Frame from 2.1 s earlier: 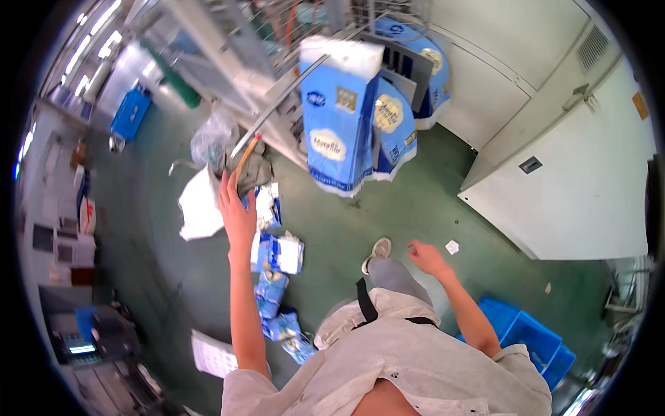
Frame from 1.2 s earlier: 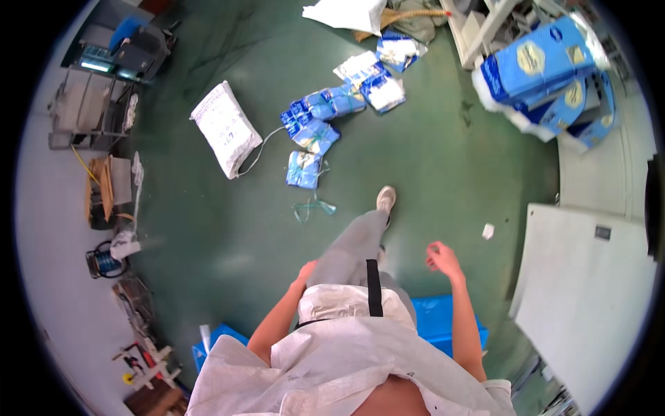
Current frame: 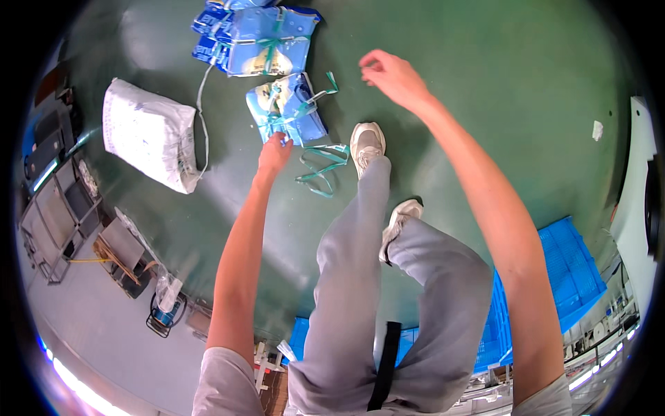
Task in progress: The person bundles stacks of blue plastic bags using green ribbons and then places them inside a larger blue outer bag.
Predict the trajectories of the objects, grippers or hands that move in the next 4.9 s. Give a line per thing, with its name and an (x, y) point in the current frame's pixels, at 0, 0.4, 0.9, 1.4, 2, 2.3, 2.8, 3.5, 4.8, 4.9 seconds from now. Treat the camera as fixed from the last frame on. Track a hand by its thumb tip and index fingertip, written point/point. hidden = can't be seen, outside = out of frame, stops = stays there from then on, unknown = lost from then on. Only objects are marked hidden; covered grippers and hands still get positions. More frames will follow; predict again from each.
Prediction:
stack of blue plastic bags: (286, 109) (289, 118) (286, 120) (286, 120) (283, 120) (296, 113) (293, 118) (298, 119) (306, 124) (310, 121)
green ribbon: (286, 114) (293, 120) (285, 125) (289, 123) (279, 121) (288, 121) (305, 117) (307, 126) (327, 136) (331, 137)
left hand: (289, 142)/(282, 136) (280, 122)/(272, 124) (227, 123)/(239, 131) (276, 124)/(269, 119) (244, 116)/(247, 126) (272, 120)/(270, 127) (318, 125)/(316, 121) (289, 114)/(299, 116) (314, 128)/(316, 128) (323, 131)/(323, 129)
right hand: (365, 69)/(364, 65) (409, 130)/(407, 127) (346, 101)/(344, 97) (334, 108)/(332, 105) (310, 129)/(305, 120) (302, 124)/(301, 124) (309, 114)/(318, 109) (308, 128)/(321, 122) (308, 123)/(312, 124) (307, 121)/(311, 124)

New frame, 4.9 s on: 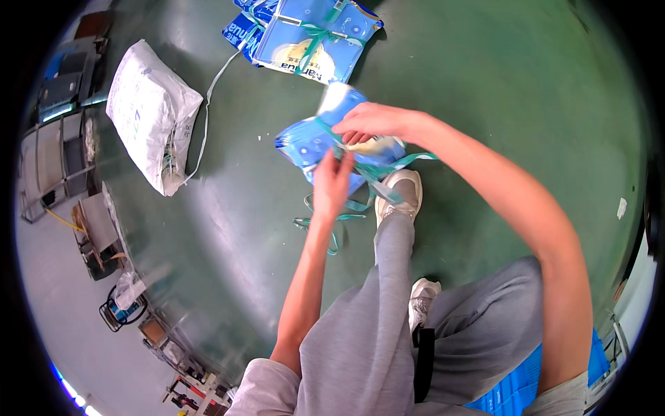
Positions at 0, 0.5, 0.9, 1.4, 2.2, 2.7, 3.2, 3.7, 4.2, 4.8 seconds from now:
stack of blue plastic bags: (338, 140) (341, 150) (348, 168) (348, 175) (356, 152) (349, 154) (349, 160) (343, 163) (338, 178) (281, 183)
green ribbon: (364, 166) (370, 158) (382, 153) (399, 162) (421, 167) (427, 174) (420, 170) (417, 141) (397, 134) (401, 157)
left hand: (354, 156)/(353, 154) (341, 139)/(325, 114) (356, 161)/(334, 117) (355, 185)/(339, 159) (324, 134)/(312, 117) (363, 150)/(351, 145) (345, 132)/(354, 108) (337, 135)/(336, 115) (316, 157)/(318, 135) (241, 187)/(242, 170)
right hand: (337, 135)/(339, 143) (344, 142)/(351, 151) (342, 114)/(343, 109) (349, 121)/(354, 102) (421, 147)/(421, 146) (407, 127)/(401, 118) (364, 139)/(364, 120) (359, 143)/(349, 127) (346, 165)/(332, 154) (412, 130)/(423, 124)

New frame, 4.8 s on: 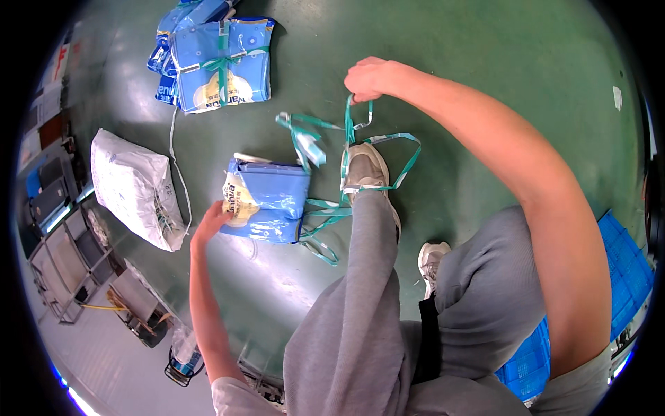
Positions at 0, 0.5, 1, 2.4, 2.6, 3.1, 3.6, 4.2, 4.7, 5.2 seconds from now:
stack of blue plastic bags: (266, 200) (264, 204) (271, 199) (263, 202) (284, 205) (307, 215) (307, 204) (316, 194) (308, 197) (297, 197)
green ribbon: (351, 135) (303, 133) (286, 122) stops
left hand: (231, 217)/(228, 202) (237, 206)/(228, 206) (248, 207)/(238, 209) (264, 239)/(249, 234) (319, 265)/(299, 255) (271, 206)/(253, 198) (281, 222)/(269, 222) (278, 222)/(277, 219) (270, 224)/(277, 220) (335, 219)/(329, 198)
right hand: (351, 104)/(362, 93) (341, 170)/(312, 148) (330, 157)/(319, 138) (295, 183)/(250, 170) (340, 220)/(309, 216) (355, 231)/(351, 226) (332, 177)/(331, 179) (354, 147)/(335, 156) (311, 182)/(303, 184) (303, 203)/(310, 183)

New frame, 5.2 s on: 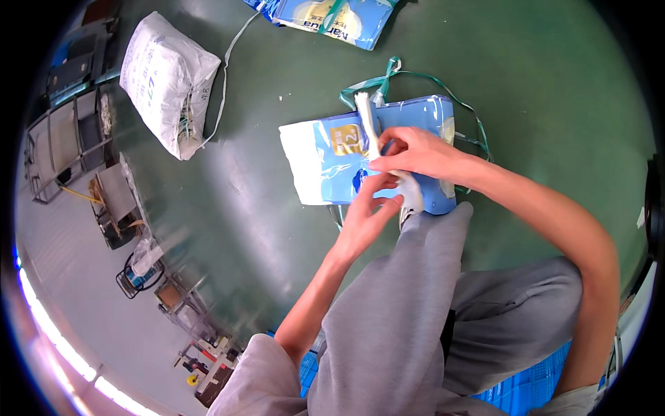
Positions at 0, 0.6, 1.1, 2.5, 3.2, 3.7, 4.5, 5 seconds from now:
stack of blue plastic bags: (366, 158) (370, 156) (370, 155) (375, 156) (379, 151) (374, 152) (370, 152) (364, 154)
left hand: (399, 198)/(395, 174) (303, 173)/(293, 173) (301, 180)/(286, 167) (332, 183)/(330, 176) (358, 206)/(357, 183) (301, 179)/(291, 178) (289, 181)/(276, 176) (287, 185)/(275, 181)
right hand: (378, 168)/(382, 151) (394, 161)/(392, 138) (374, 170)/(364, 152) (377, 179)/(372, 155) (383, 183)/(376, 152) (394, 183)/(379, 157) (392, 181)/(385, 157) (388, 182)/(380, 159)

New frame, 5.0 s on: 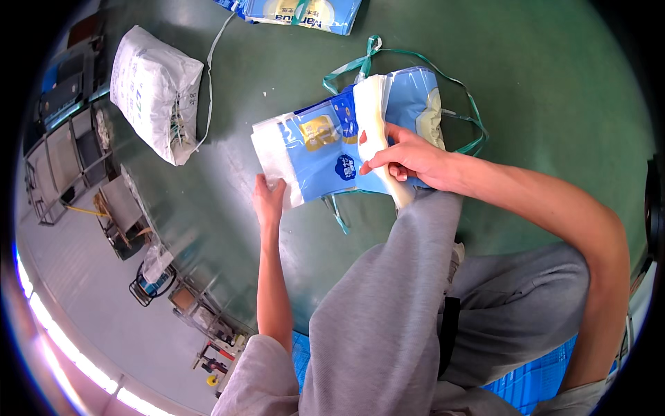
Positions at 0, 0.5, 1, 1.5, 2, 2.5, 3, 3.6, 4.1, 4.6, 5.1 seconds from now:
stack of blue plastic bags: (351, 140) (356, 139) (353, 138) (350, 137) (358, 137) (356, 138) (358, 136) (347, 138) (309, 117) hidden hidden
left hand: (280, 178)/(269, 175) (285, 174)/(274, 161) (290, 171)/(274, 162) (349, 176)/(342, 175) (338, 171)/(331, 160) (285, 171)/(276, 174) (285, 170)/(275, 165) (372, 192)/(366, 177) (344, 203)/(319, 186) (173, 170)/(134, 133) unknown
right hand: (372, 167)/(365, 144) (372, 170)/(367, 145) (369, 166)/(364, 145) (364, 164)/(359, 148) (383, 152)/(372, 134) (373, 155)/(365, 143) (374, 155)/(367, 141) (360, 160)/(361, 146) (209, 214)/(193, 177) unknown

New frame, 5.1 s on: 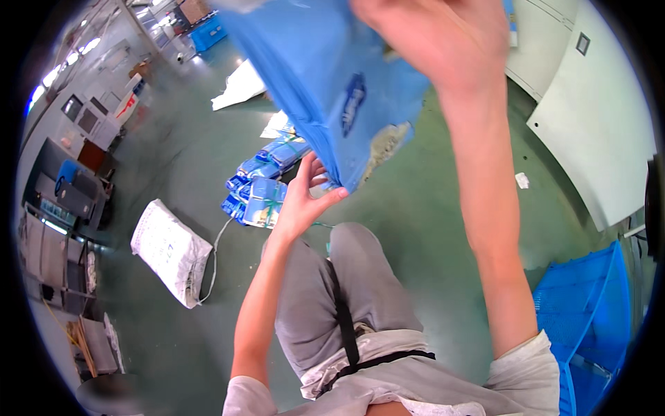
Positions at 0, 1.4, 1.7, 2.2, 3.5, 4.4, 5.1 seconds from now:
stack of blue plastic bags: (327, 83) (481, 159) (531, 296) hidden (522, 217) (499, 133) (618, 341)
left hand: (348, 188)/(326, 149) (359, 221)/(355, 210) (367, 219)/(363, 210) (371, 248)/(371, 230) (352, 230)/(350, 224) (351, 233)/(342, 231) (354, 226)/(341, 230)

